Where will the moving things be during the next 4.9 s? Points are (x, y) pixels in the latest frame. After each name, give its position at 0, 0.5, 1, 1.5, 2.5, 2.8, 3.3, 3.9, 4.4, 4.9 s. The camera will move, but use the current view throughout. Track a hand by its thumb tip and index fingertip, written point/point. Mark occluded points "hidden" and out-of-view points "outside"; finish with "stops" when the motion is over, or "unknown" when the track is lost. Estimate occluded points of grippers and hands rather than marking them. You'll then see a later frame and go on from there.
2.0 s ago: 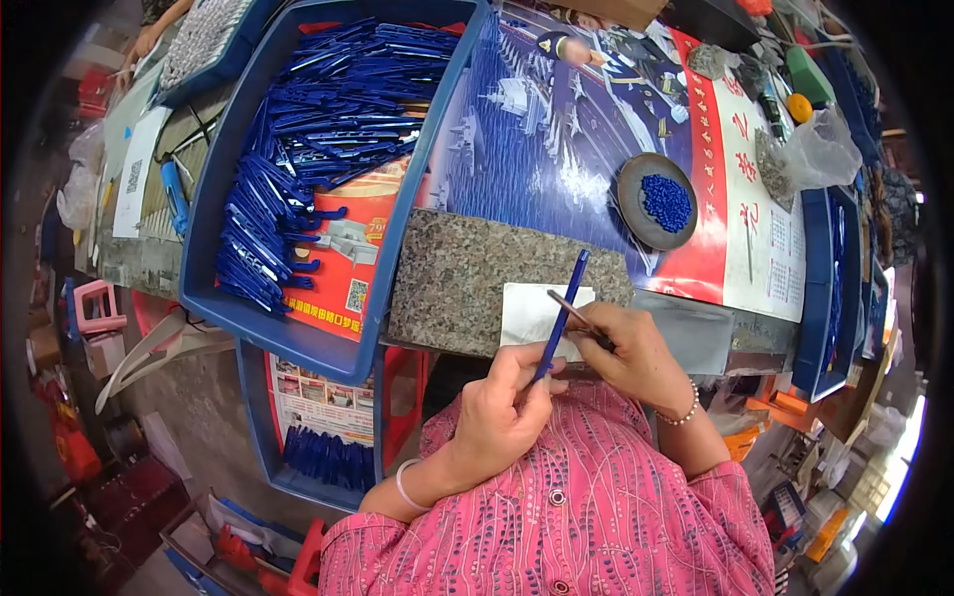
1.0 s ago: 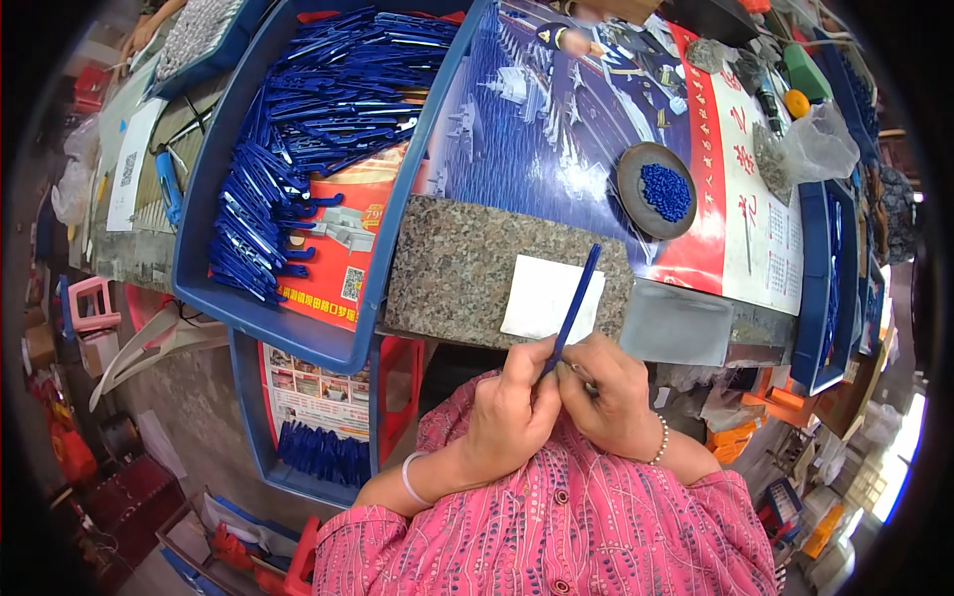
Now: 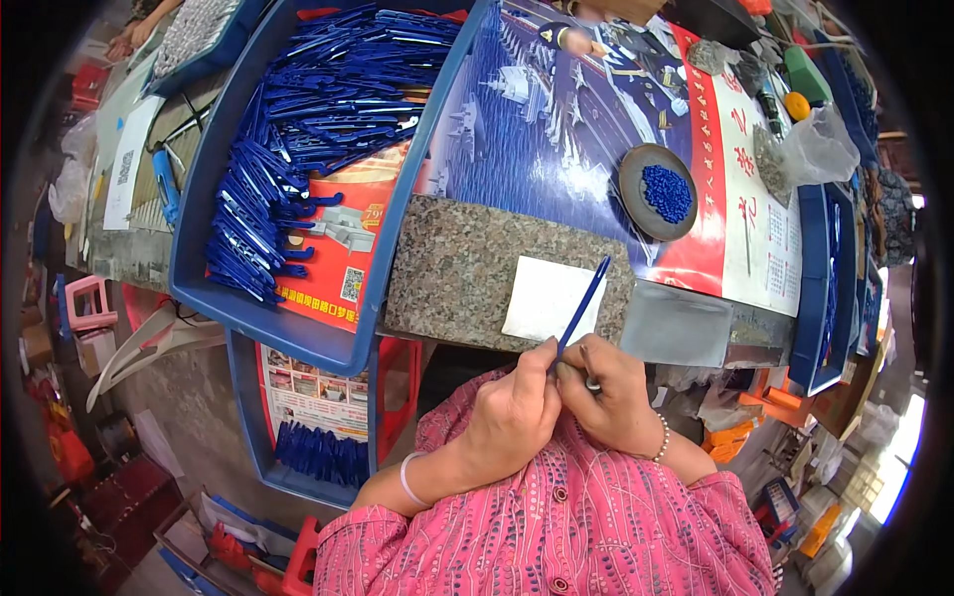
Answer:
thin metal tool with dark handle: (589, 372) (668, 257) (640, 308) (613, 351) (553, 388) (552, 391) (611, 321) (625, 328) (631, 328) (645, 312)
blue plastic hooked strip: (580, 311) (602, 325) (560, 366) (544, 361) (542, 358) (544, 360) (548, 372) (561, 384) (569, 383) (558, 382)
left hand: (550, 379)/(551, 342) (554, 383)/(561, 350) (553, 359)/(581, 358) (546, 362)/(563, 367) (548, 365)/(556, 386) (547, 367)/(557, 387) (542, 368)/(558, 398) (553, 375)/(566, 405) (567, 383)/(574, 400) (556, 376)/(574, 388)
right hand: (563, 373)/(561, 357) (630, 292)/(613, 279) (577, 434)/(575, 417) (607, 354)/(597, 337) (575, 379)/(555, 331) (573, 380)/(550, 333) (574, 365)/(567, 352) (579, 371)/(569, 359) (591, 370)/(575, 355) (601, 335)/(586, 332)

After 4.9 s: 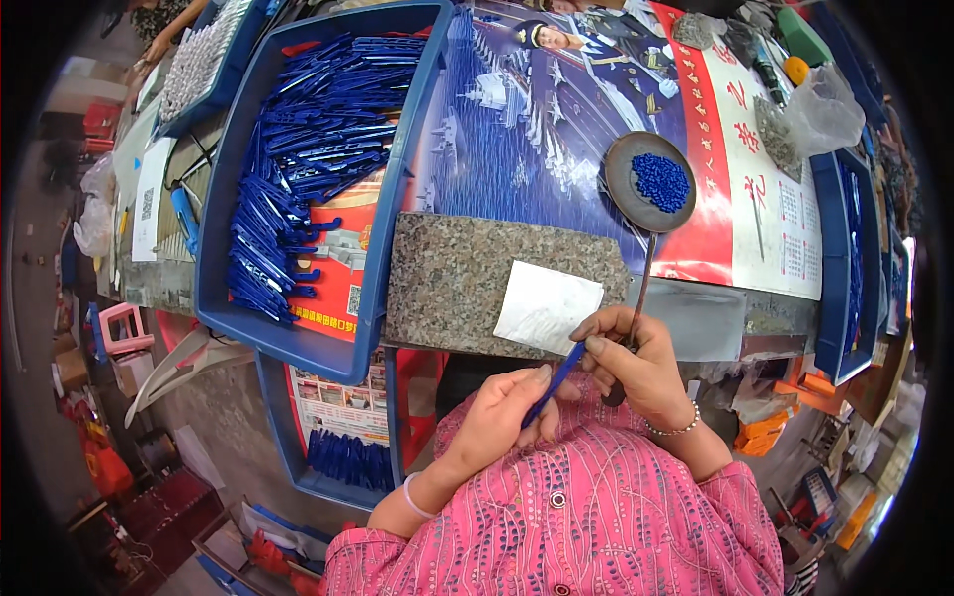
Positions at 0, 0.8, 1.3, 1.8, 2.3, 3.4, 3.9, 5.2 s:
thin metal tool with dark handle: (638, 310) (652, 386) (630, 419) (668, 397) (619, 347) (632, 317) (609, 313) (478, 409)
blue plastic hooked strip: (552, 386) (548, 365) (554, 366) (555, 363) (540, 370) (564, 381) (537, 397) (311, 454)
left hand: (550, 379)/(571, 390) (547, 373)/(555, 379) (553, 376)/(554, 398) (554, 371)/(565, 384) (533, 376)/(545, 350) (571, 383)/(580, 362) (542, 361)/(562, 366) (305, 457)/(304, 459)
right hand: (592, 336)/(578, 334) (620, 382)/(603, 352) (571, 390)/(564, 368) (656, 394)/(619, 353) (633, 329)/(611, 309) (599, 342)/(572, 340) (575, 336)/(559, 346) (462, 438)/(453, 425)

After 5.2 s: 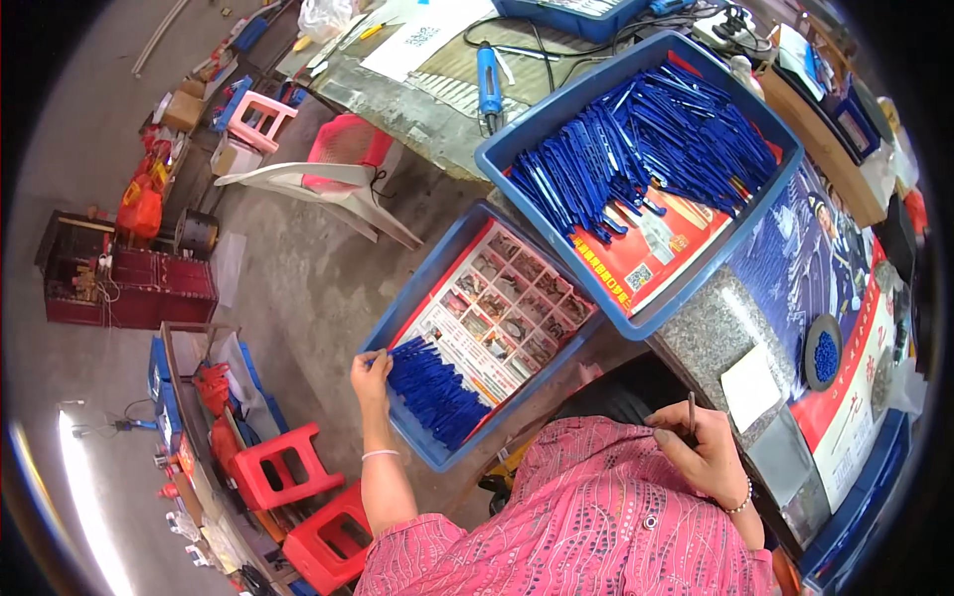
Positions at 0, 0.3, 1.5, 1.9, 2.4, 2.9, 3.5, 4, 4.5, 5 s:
thin metal tool with dark handle: (692, 420) (662, 420) (715, 421) (706, 423) (690, 420) (690, 419) (808, 390) (838, 377) (841, 389) (840, 398)
bunch of blue plastic strips: hidden hidden hidden hidden (565, 172) (573, 165) (787, 178) (824, 273) (794, 282) (802, 299)
round dish of blue beads: (821, 353) (821, 353) (821, 353) (821, 353) (821, 353) (821, 353) (821, 353) (806, 352) (803, 372) (806, 377)
left hand: (383, 352)/(379, 353) (385, 365)/(384, 364) (573, 202)/(596, 208) (557, 199)/(573, 195) (538, 195)/(569, 186) (566, 177)/(592, 164) (769, 171)/(782, 156) (831, 293)/(838, 284) (810, 306)/(812, 301) (807, 330)/(817, 310)
right hand: (658, 436)/(657, 422) (652, 445)/(647, 428) (702, 442)/(700, 427) (695, 443)/(693, 428) (685, 445)/(685, 427) (687, 445)/(688, 426) (802, 404)/(807, 390) (828, 380)/(829, 372) (825, 401)/(827, 392) (828, 403)/(830, 397)

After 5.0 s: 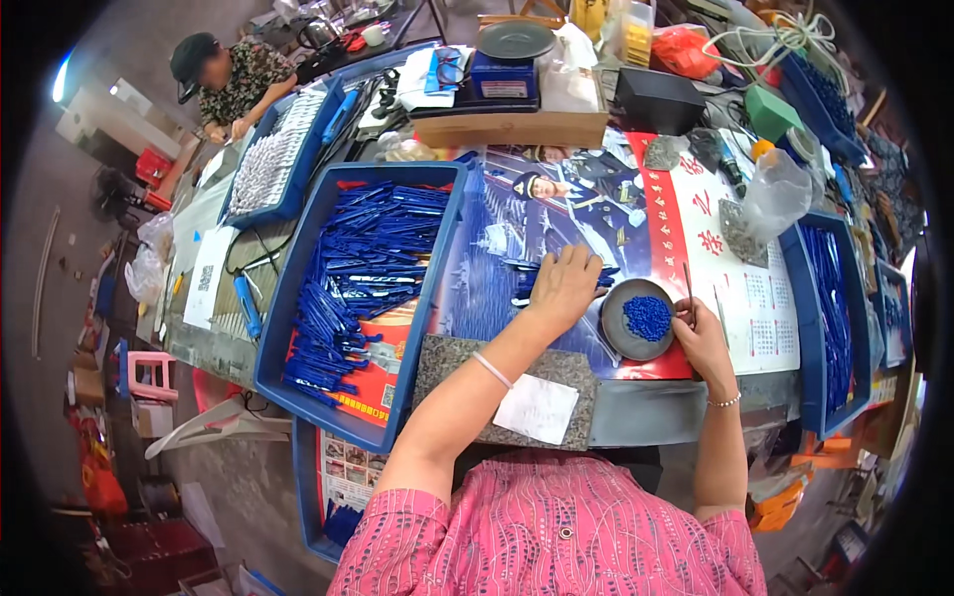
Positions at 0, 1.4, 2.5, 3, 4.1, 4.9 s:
thin metal tool with dark handle: (690, 301) (579, 405) (619, 313) (630, 362) (588, 412) (573, 439)
blue plastic hooked strip: hidden (521, 381) (486, 404) (522, 400) (543, 401) (551, 397)
left hand: (598, 290)/(592, 267) (522, 364)/(551, 347) (487, 422)/(509, 419) (526, 428)/(534, 424) (530, 442)/(539, 431) (532, 445)/(529, 420)
right hand: (679, 318)/(679, 309) (544, 430)/(531, 430) (634, 333)/(638, 328) (601, 405)/(608, 394) (550, 435)/(551, 422) (547, 434)/(554, 416)

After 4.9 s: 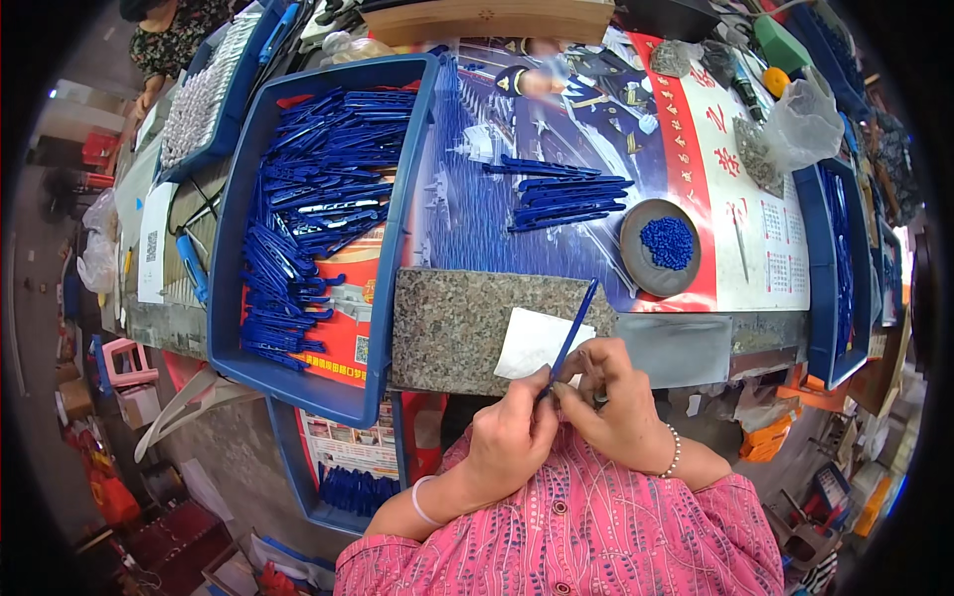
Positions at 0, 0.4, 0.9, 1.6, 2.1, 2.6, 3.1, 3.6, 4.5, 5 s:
thin metal tool with dark handle: (599, 395) (586, 396) (564, 383) (622, 345) (615, 359) (576, 338) (591, 425) (553, 431) (591, 387) (563, 346)
blue plastic hooked strip: (568, 341) (568, 345) (557, 344) (578, 368) (575, 374) (509, 365) (534, 353) (542, 348) (556, 378) (525, 385)
left hand: (547, 400)/(543, 370) (548, 401)/(541, 387) (546, 403)/(541, 378) (564, 422)/(564, 403) (556, 416)/(556, 412) (519, 415)/(533, 398) (537, 404)/(553, 404) (540, 400)/(553, 416) (532, 436)/(545, 448) (503, 418)/(551, 415)
right hand: (567, 389)/(575, 366) (566, 400)/(569, 388) (559, 396)/(561, 385) (580, 362)/(574, 351) (569, 379)/(567, 367) (563, 349)/(554, 339) (569, 431)/(558, 399) (526, 430)/(524, 395) (583, 353)/(572, 335) (524, 377)/(521, 378)

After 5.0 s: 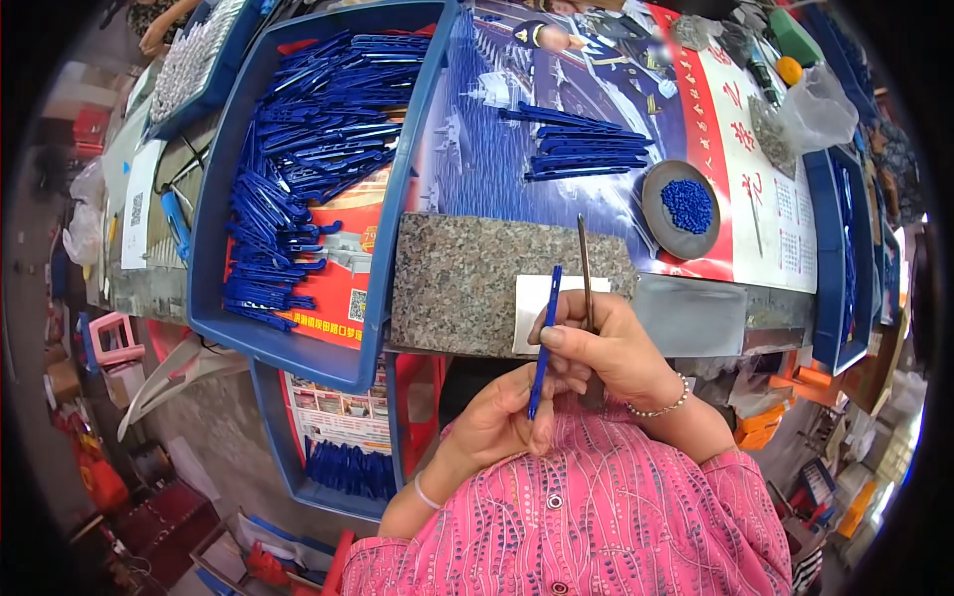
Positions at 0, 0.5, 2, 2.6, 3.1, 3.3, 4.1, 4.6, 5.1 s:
thin metal tool with dark handle: (589, 298) (594, 315) (671, 288) (662, 274) (631, 318) (565, 356) (496, 404) (611, 392) (665, 350)
blue plastic hooked strip: (544, 343) (549, 351) (606, 315) (599, 307) (573, 349) (524, 396) (313, 460) hidden hidden
blue plastic hooked strip: hidden hidden hidden hidden hidden hidden hidden (584, 113) (562, 97)
left hand: (519, 379)/(569, 380) (532, 385)/(558, 378) (559, 356)/(553, 339) (548, 342)/(572, 359) (532, 381)/(554, 383) (492, 425)/(509, 415) (334, 479)/(327, 476) (528, 209)/(529, 180) (492, 147)/(481, 141)
right hand: (546, 331)/(540, 334) (548, 352)/(539, 345) (620, 307)/(608, 298) (612, 305)/(597, 297) (573, 360)/(564, 351) (520, 399)/(508, 383) (501, 439)/(489, 423) (593, 424)/(582, 401) (642, 376)/(632, 354)

